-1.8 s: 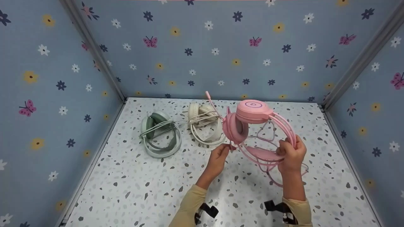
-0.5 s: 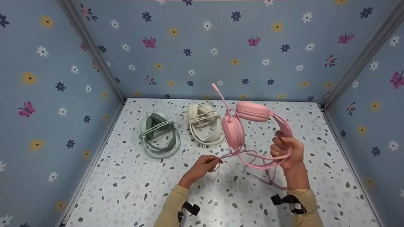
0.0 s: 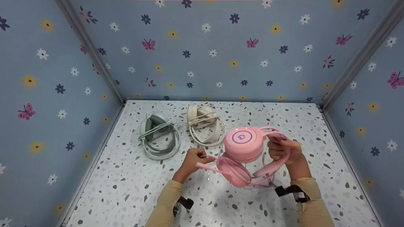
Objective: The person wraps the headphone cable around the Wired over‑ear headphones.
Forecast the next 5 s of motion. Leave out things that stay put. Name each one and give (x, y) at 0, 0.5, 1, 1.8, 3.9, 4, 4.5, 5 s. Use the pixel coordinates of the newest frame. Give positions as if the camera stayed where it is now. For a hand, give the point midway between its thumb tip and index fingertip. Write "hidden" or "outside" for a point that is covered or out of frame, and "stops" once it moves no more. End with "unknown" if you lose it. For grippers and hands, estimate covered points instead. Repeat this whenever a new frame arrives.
pink wired over-ear headphones: (249, 156) (249, 159) (246, 159) (240, 141) (267, 122) (267, 125) (279, 120) (276, 117)
left hand: (205, 157) (199, 150) (201, 137) (210, 135) (206, 153) (196, 148) (208, 160) (237, 176)
right hand: (275, 140) (271, 136) (264, 144) (251, 133) (292, 137) (294, 137) (306, 137) (300, 136)

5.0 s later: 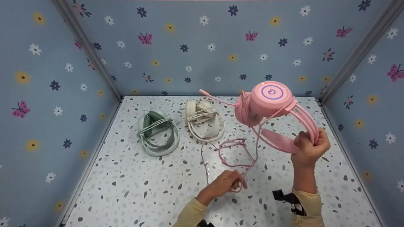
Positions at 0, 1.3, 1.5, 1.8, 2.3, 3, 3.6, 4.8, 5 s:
pink wired over-ear headphones: (275, 112) (256, 144) (252, 153) (245, 154) (237, 145) (254, 124) (266, 106) (281, 107) (287, 109)
left hand: (236, 171) (202, 153) (201, 143) (197, 126) (207, 124) (197, 145) (220, 170) (196, 160) (192, 157)
right hand: (300, 131) (287, 136) (284, 140) (273, 142) (250, 136) (274, 120) (288, 115) (309, 117) (312, 118)

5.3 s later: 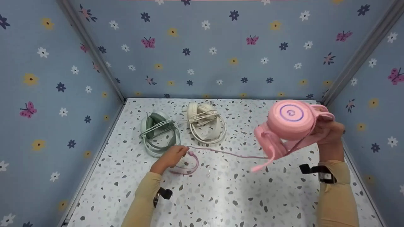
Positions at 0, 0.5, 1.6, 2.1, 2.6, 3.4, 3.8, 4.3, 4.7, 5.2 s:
pink wired over-ear headphones: (290, 126) (250, 151) (237, 140) (246, 123) (256, 111) (254, 108) (259, 109) (264, 128) (258, 151) (241, 158)
left hand: (183, 149) (181, 122) (194, 120) (202, 140) (216, 161) (223, 171) (213, 169) (202, 158) (202, 145) (198, 127)
right hand: (312, 120) (268, 139) (244, 138) (262, 114) (276, 109) (281, 110) (291, 114) (294, 120) (288, 129) (257, 146)

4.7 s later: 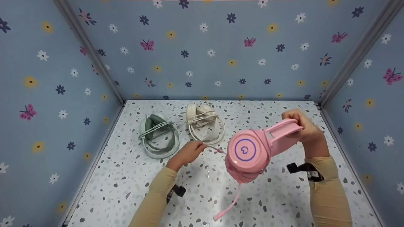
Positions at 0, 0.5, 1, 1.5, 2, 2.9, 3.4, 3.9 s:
pink wired over-ear headphones: (256, 151) (239, 158) (233, 143) (232, 125) (236, 127) (238, 134) (245, 128) (247, 128)
left hand: (201, 146) (197, 128) (208, 129) (217, 128) (212, 129) (215, 132) (223, 125) (227, 124)
right hand: (284, 129) (255, 146) (239, 133) (240, 132) (229, 147) (222, 159) (230, 158) (230, 165)

